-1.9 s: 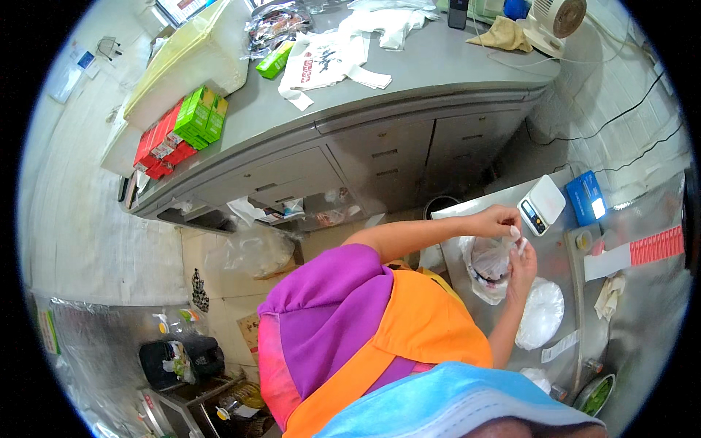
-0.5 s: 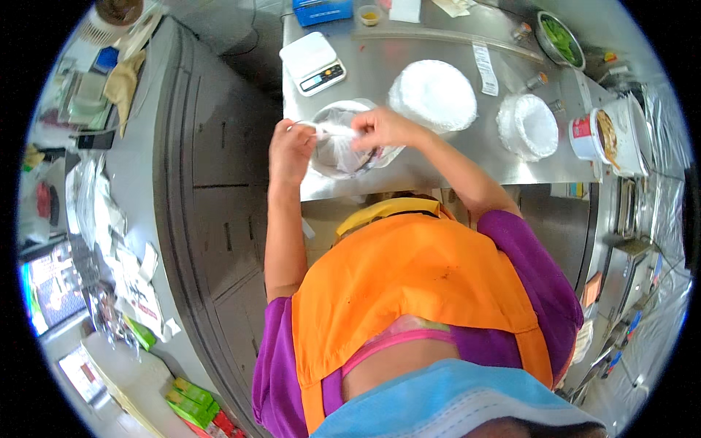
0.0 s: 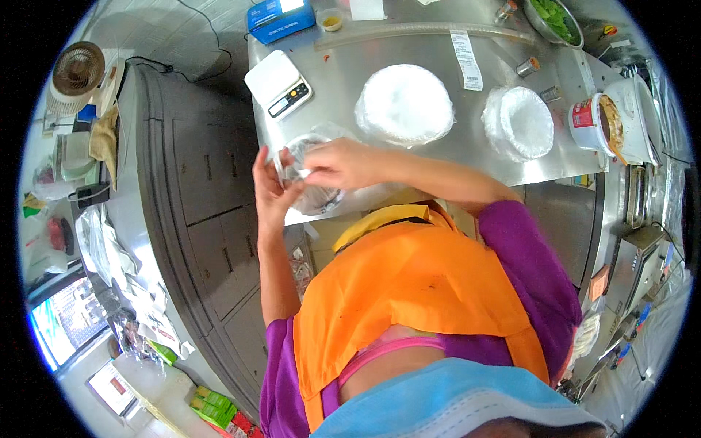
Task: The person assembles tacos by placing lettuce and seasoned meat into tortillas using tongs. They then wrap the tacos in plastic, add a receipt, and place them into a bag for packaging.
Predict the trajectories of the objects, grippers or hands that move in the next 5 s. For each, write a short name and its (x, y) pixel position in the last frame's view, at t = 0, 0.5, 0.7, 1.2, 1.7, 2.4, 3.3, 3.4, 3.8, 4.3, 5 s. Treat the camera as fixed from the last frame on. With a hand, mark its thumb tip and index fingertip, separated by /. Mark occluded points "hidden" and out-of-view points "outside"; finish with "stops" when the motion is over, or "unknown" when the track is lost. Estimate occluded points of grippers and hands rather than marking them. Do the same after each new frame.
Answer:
printed paper receipt: (467, 59) (463, 64) (454, 61) outside outside (327, 82) stops
long strip of red stickers: (367, 9) (367, 9) (367, 9) (367, 9) (367, 9) (367, 9) (367, 9) (367, 9) outside outside outside
left hand: (292, 177)/(267, 150) (283, 184)/(272, 173) (283, 187)/(273, 177) (290, 186)/(282, 176) (292, 183)/(283, 172) (297, 184)/(287, 171) (252, 199)/(239, 172) (249, 186)/(239, 158) (299, 29)/(294, 12) outside outside
right hand: (320, 190)/(321, 181) (463, 46)/(472, 42) (452, 48)/(455, 47) outside (316, 2)/outside (331, 72)/(331, 72) unknown

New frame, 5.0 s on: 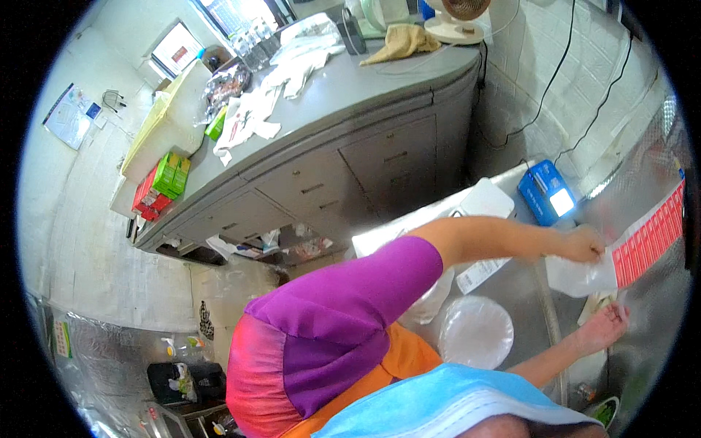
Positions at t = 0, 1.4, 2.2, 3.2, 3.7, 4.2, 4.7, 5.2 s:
white plastic takeout bag with food: hidden (391, 282) (410, 283) (418, 283) (411, 284) stops
red seal sticker: (621, 312) hidden (409, 280) (436, 274) (423, 278) (418, 272) (420, 277) (421, 269)
long strip of red stickers: (622, 258) (598, 251) stops
left hand: (594, 261)/(594, 258) (408, 265)/(413, 262) (415, 273)/(417, 266) (423, 274)/(422, 267) (409, 280)/(417, 265) (410, 267)/(417, 263) (411, 276)/(416, 260) (413, 271)/(410, 265)
right hand: (622, 323)/(623, 312) (402, 290)/(398, 291) (419, 294)/(416, 288) (435, 278)/(446, 273) (420, 274)/(423, 268) (418, 274)/(429, 270) (418, 276)/(427, 273) (437, 266)/(445, 260)

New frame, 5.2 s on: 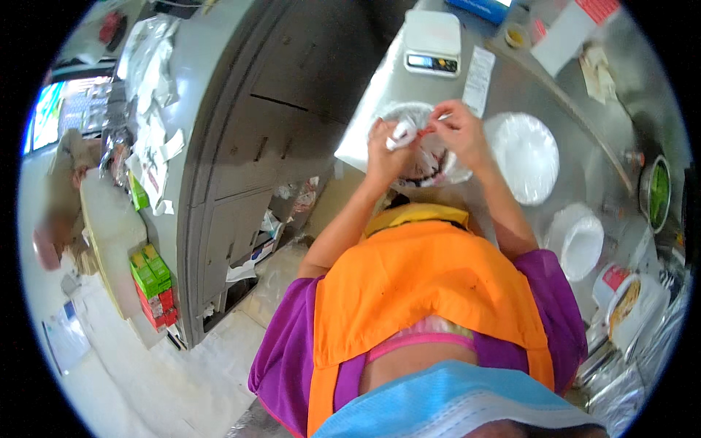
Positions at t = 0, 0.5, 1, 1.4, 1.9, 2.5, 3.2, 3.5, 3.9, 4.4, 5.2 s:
white plastic takeout bag with food: (422, 151) (430, 158) (432, 148) (430, 150) (428, 150) (416, 157) (415, 157) (421, 154) (417, 141) (421, 137) (422, 139)
printed paper receipt: (478, 81) (483, 96) (490, 60) (495, 60) (468, 138) (452, 148) (445, 166) (428, 159) (428, 152) (424, 159) (424, 166)
red seal sticker: (426, 130) (438, 125) (449, 120) (443, 118) (443, 124) (431, 130) hidden hidden hidden hidden hidden
left hand: (421, 138)/(413, 135) (440, 137)/(436, 129) (443, 129)/(443, 123) (442, 128)/(439, 123) (440, 135)/(435, 128) (425, 133)/(423, 119) (429, 132)/(427, 123) (414, 154)/(417, 148) (405, 147)/(407, 144) (401, 139)/(392, 142) (402, 143)/(388, 142)
right hand: (440, 117)/(442, 107) (477, 64)/(486, 58) (489, 67)/(494, 64) (511, 57)/(502, 50) (482, 105)/(473, 101) (453, 121)/(458, 110) (437, 134)/(441, 126) (466, 140)/(466, 135) (469, 147)/(464, 142) (473, 176)/(463, 169) (473, 195)/(465, 190)

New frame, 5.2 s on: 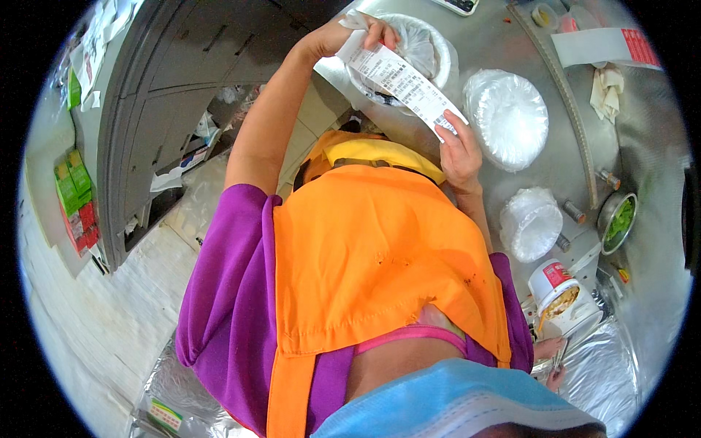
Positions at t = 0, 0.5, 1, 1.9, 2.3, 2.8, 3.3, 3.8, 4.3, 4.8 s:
white plastic takeout bag with food: (405, 57) (403, 59) (404, 55) (405, 55) (406, 55) (406, 57) (406, 56) (391, 70) (381, 54) hidden
printed paper receipt: (402, 83) (404, 81) (408, 80) (410, 82) (408, 80) (407, 80) (408, 78) (411, 57) (452, 54) hidden
left hand: (380, 56)/(364, 50) (381, 51)/(365, 48) (389, 51)/(375, 50) (393, 46)/(380, 49) (389, 44)/(380, 45) (386, 47)/(377, 45) (389, 41)/(388, 41) (385, 22)/(391, 17) (226, 75)/(229, 68) (90, 164)/(83, 165)
right hand: (445, 135)/(440, 126) (448, 135)/(441, 126) (448, 139)/(443, 126) (448, 139)/(442, 125) (447, 138)/(442, 126) (445, 138)/(440, 126) (449, 135)/(442, 123) (400, 29)/(416, 20) outside unknown

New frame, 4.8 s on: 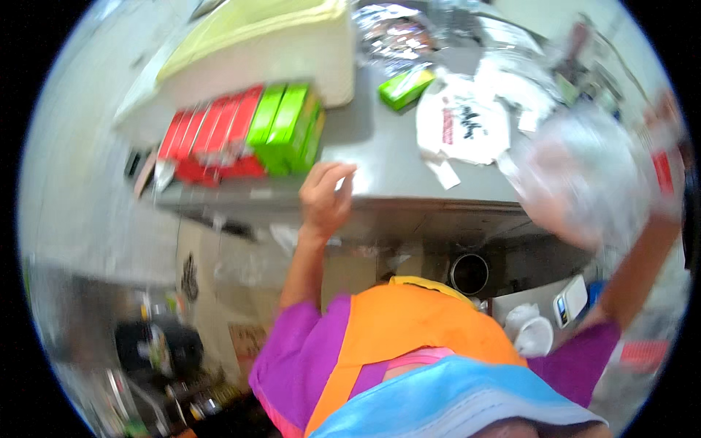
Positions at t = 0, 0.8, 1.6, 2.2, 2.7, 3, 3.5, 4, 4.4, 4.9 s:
white plastic takeout bag with food: (580, 181) outside (405, 13) (498, 68) (492, 95) (479, 117) (486, 142) outside outside (289, 22)
printed paper receipt: (664, 164) hidden outside (457, 29) (467, 55) (449, 68) (442, 71) outside outside (313, 0)
red seal sticker: (663, 172) outside hidden hidden hidden hidden hidden outside outside outside
left hand: (348, 177)/(353, 169) (340, 172)/(338, 167) (338, 166)/(334, 161) (332, 166)/(328, 162) (331, 166)/(328, 162) (332, 167)/(328, 163) (331, 166)/(327, 163) (330, 194)/(324, 182) (344, 208)/(336, 191) (348, 209)/(342, 199)
right hand: (637, 68)/(636, 52) outside outside outside outside (445, 18)/(432, 7) (469, 20)/(439, 20) unknown

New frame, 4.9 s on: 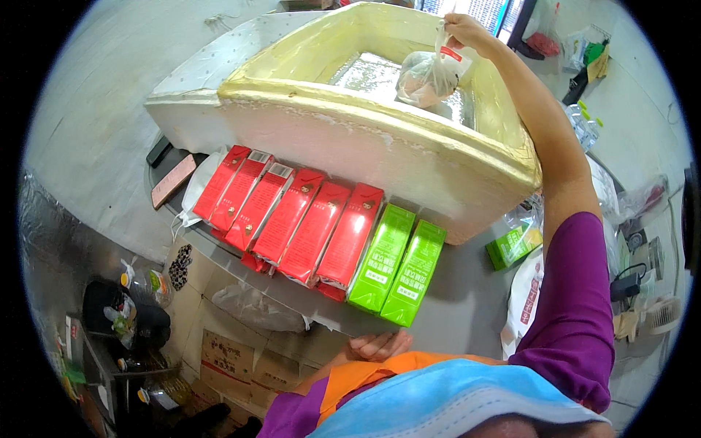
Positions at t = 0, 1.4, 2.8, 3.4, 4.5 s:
white plastic takeout bag with food: (427, 80) (536, 142) hidden hidden hidden
red seal sticker: (450, 54) (561, 133) hidden hidden hidden
left hand: (408, 342)/(409, 335) (387, 344)/(390, 323) (514, 422)/(539, 404) (524, 415)/(544, 407) outside
right hand: (442, 26)/(437, 27) (529, 381)/(528, 356) outside outside outside

